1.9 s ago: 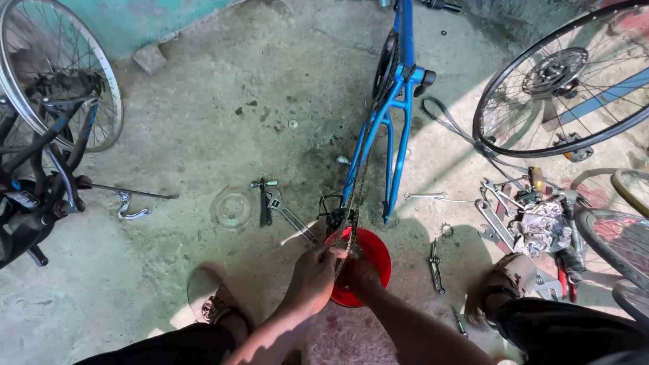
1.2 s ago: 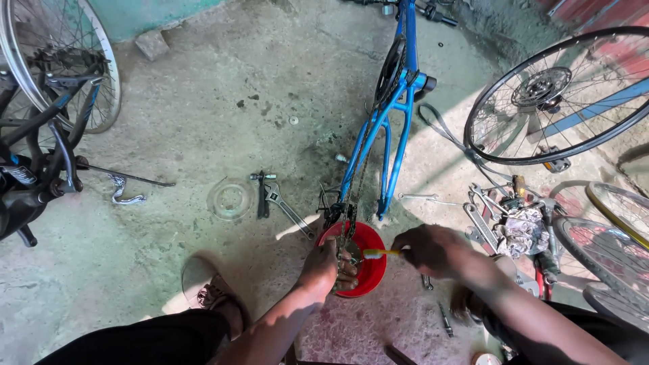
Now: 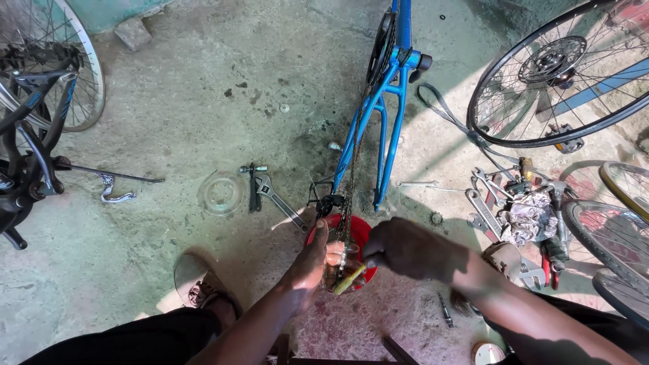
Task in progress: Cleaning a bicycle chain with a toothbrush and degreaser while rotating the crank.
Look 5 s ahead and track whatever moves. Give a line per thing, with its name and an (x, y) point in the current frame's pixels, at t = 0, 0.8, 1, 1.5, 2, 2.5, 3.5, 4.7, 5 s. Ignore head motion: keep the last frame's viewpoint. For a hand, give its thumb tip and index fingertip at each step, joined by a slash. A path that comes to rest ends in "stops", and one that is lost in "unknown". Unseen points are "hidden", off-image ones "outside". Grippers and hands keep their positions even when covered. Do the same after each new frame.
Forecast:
yellow toothbrush: (351, 278) (348, 281) (360, 240) (352, 222) (341, 249) (356, 239) (361, 242) (360, 200) (359, 203)
bicycle chain: (347, 211) (350, 209) (351, 208) (347, 202) (341, 203) (354, 189) (353, 193) (348, 192) (348, 191)
left hand: (316, 225)/(335, 233) (320, 222)/(326, 214) (324, 211)/(362, 239) (314, 210)/(356, 222) (338, 200)/(352, 200) (354, 208)/(365, 211) (326, 208)/(360, 221) (339, 243)/(351, 239) (337, 243)/(352, 242)
right hand: (367, 254)/(363, 259) (363, 254)/(364, 261) (372, 232)/(378, 228) (357, 246)/(358, 247) (344, 274)/(354, 268) (370, 223)/(378, 224) (381, 222)/(384, 223) (374, 196)/(393, 203) (374, 202)/(386, 213)

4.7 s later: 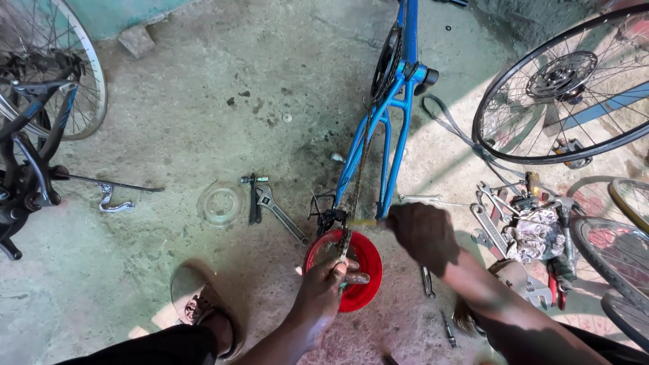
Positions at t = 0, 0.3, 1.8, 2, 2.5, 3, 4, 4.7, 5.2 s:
yellow toothbrush: (365, 223) (363, 225) (365, 222) (365, 219) (364, 209) (365, 217) hidden (377, 290) (362, 208)
bicycle chain: (352, 215) (352, 214) (354, 215) (356, 212) (355, 215) (357, 216) (350, 214) (346, 204) (349, 201)
left hand: (342, 269)/(355, 265) (340, 270)/(356, 268) (346, 269)/(360, 270) (345, 267)/(359, 270) (357, 269)/(364, 267) (342, 230)/(359, 240) (333, 208)/(347, 206) (324, 214)/(344, 216) (313, 202)/(316, 203)
right hand: (380, 219)/(399, 226) (379, 225)/(391, 237) (381, 229)/(392, 240) (388, 232)/(386, 243) (357, 230)/(373, 245) (351, 247)/(356, 259) (323, 276)/(326, 264) (409, 277)/(395, 284) (382, 208)/(380, 215)

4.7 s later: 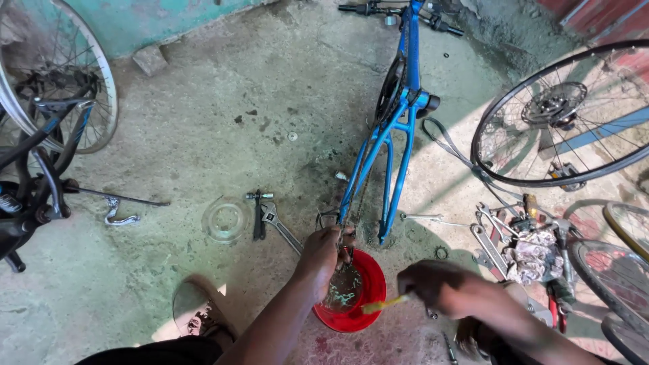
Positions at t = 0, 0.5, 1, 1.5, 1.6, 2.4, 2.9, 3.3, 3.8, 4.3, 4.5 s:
yellow toothbrush: (384, 303) (371, 223) (380, 242) (373, 208) (356, 232) (373, 197) (348, 239) (371, 231) (370, 230) (355, 283) (356, 255)
bicycle chain: (355, 218) (358, 215) (357, 213) (357, 212) (361, 210) (362, 208) (350, 217) (355, 220) (355, 225) (355, 225) (351, 233)
left hand: (334, 228)/(353, 230) (325, 216)/(326, 217) (326, 214)/(359, 225) (324, 225)/(350, 241) (326, 226)/(353, 246) (340, 239)/(352, 240) (325, 263)/(339, 278) (331, 268)/(342, 287) (335, 273)/(342, 291) (329, 285)/(339, 303) (328, 297)/(336, 316)
right hand: (416, 291)/(402, 298) (391, 223)/(388, 230) (393, 234)/(398, 246) (386, 212)/(390, 225) (380, 225)/(380, 235) (386, 198)/(396, 204) (363, 235)/(371, 248) (394, 235)/(395, 240) (381, 234)/(379, 249) (371, 273)/(377, 286) (371, 262)/(376, 284)

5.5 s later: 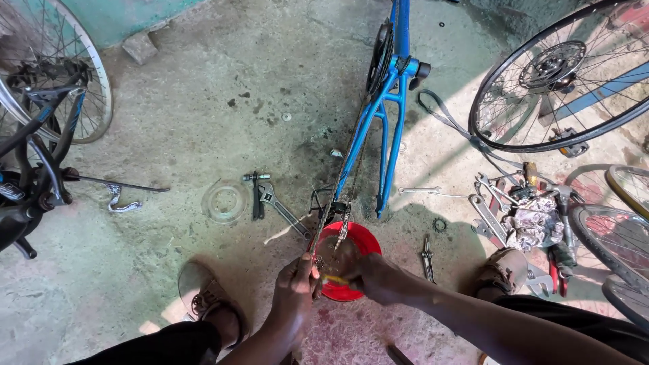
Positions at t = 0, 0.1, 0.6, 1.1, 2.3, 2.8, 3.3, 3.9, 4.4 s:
yellow toothbrush: (338, 280) (344, 272) (343, 267) (346, 270) (344, 222) (340, 232) (331, 220) (335, 238) (363, 242)
bicycle chain: (327, 213) (329, 210) (330, 210) (329, 211) (307, 167) (317, 163) stops
left hand: (308, 256)/(316, 285) (310, 258)/(316, 285) (309, 258)/(316, 278) (313, 253)/(316, 276) (285, 190)/(306, 193) (305, 189)/(321, 195) (305, 192)/(319, 196) (295, 191)/(313, 199) (294, 194)/(310, 199)
right hand: (353, 279)/(344, 280) (359, 273)/(351, 277) (357, 268)/(353, 273) (354, 283)/(350, 284) (367, 226)/(360, 223) (362, 230)/(358, 238) (348, 229)/(347, 248) (350, 239)/(357, 244) (372, 239)/(377, 237)

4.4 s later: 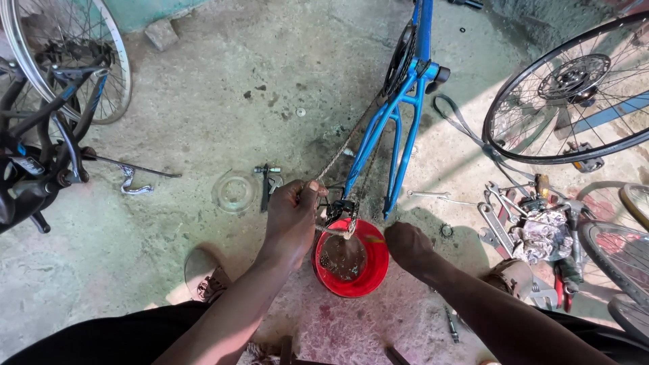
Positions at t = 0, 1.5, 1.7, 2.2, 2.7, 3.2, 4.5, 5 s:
yellow toothbrush: (373, 239) (389, 260) (394, 256) (405, 247) (417, 238) (393, 166) (377, 135) (397, 80)
bicycle chain: (335, 160) (364, 152) (365, 154) (359, 187) (365, 195) (365, 182) (373, 87) (401, 39)
red plastic bucket: (351, 259) (355, 269) (360, 282) (398, 291) (405, 278) stops
left hand: (312, 187)/(327, 192) (350, 167)/(367, 182) (353, 165)/(370, 181) (340, 229)/(345, 247) (344, 254)/(349, 264) (345, 228)/(336, 246) (383, 25)/(382, 23) outside/(412, 12)
right hand: (383, 236)/(387, 235) (386, 275)/(384, 281) (387, 286)/(388, 297) (423, 280)/(422, 285) (410, 255)/(431, 258) (379, 169)/(375, 171) (370, 138)/(368, 155) (393, 86)/(383, 100)

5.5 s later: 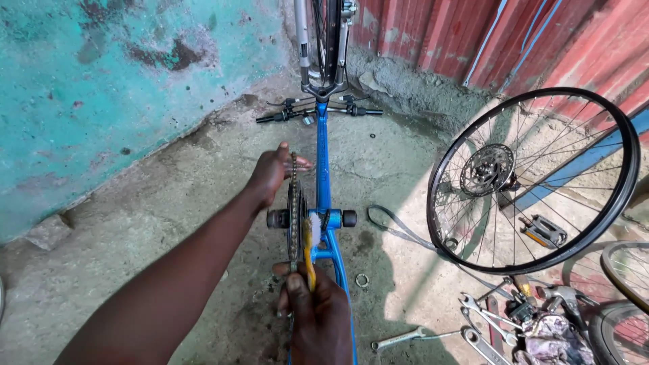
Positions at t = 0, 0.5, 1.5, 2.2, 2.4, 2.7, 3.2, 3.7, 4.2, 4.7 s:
yellow toothbrush: (310, 253) (311, 276) outside outside outside outside outside outside outside outside
bicycle chain: (294, 228) (301, 250) outside outside outside outside outside outside outside outside
left hand: (286, 142)/(305, 167) (312, 151)/(309, 182) outside outside outside outside outside outside outside outside
right hand: (296, 275)/(275, 269) (299, 293)/(282, 293) outside outside outside outside outside outside outside outside

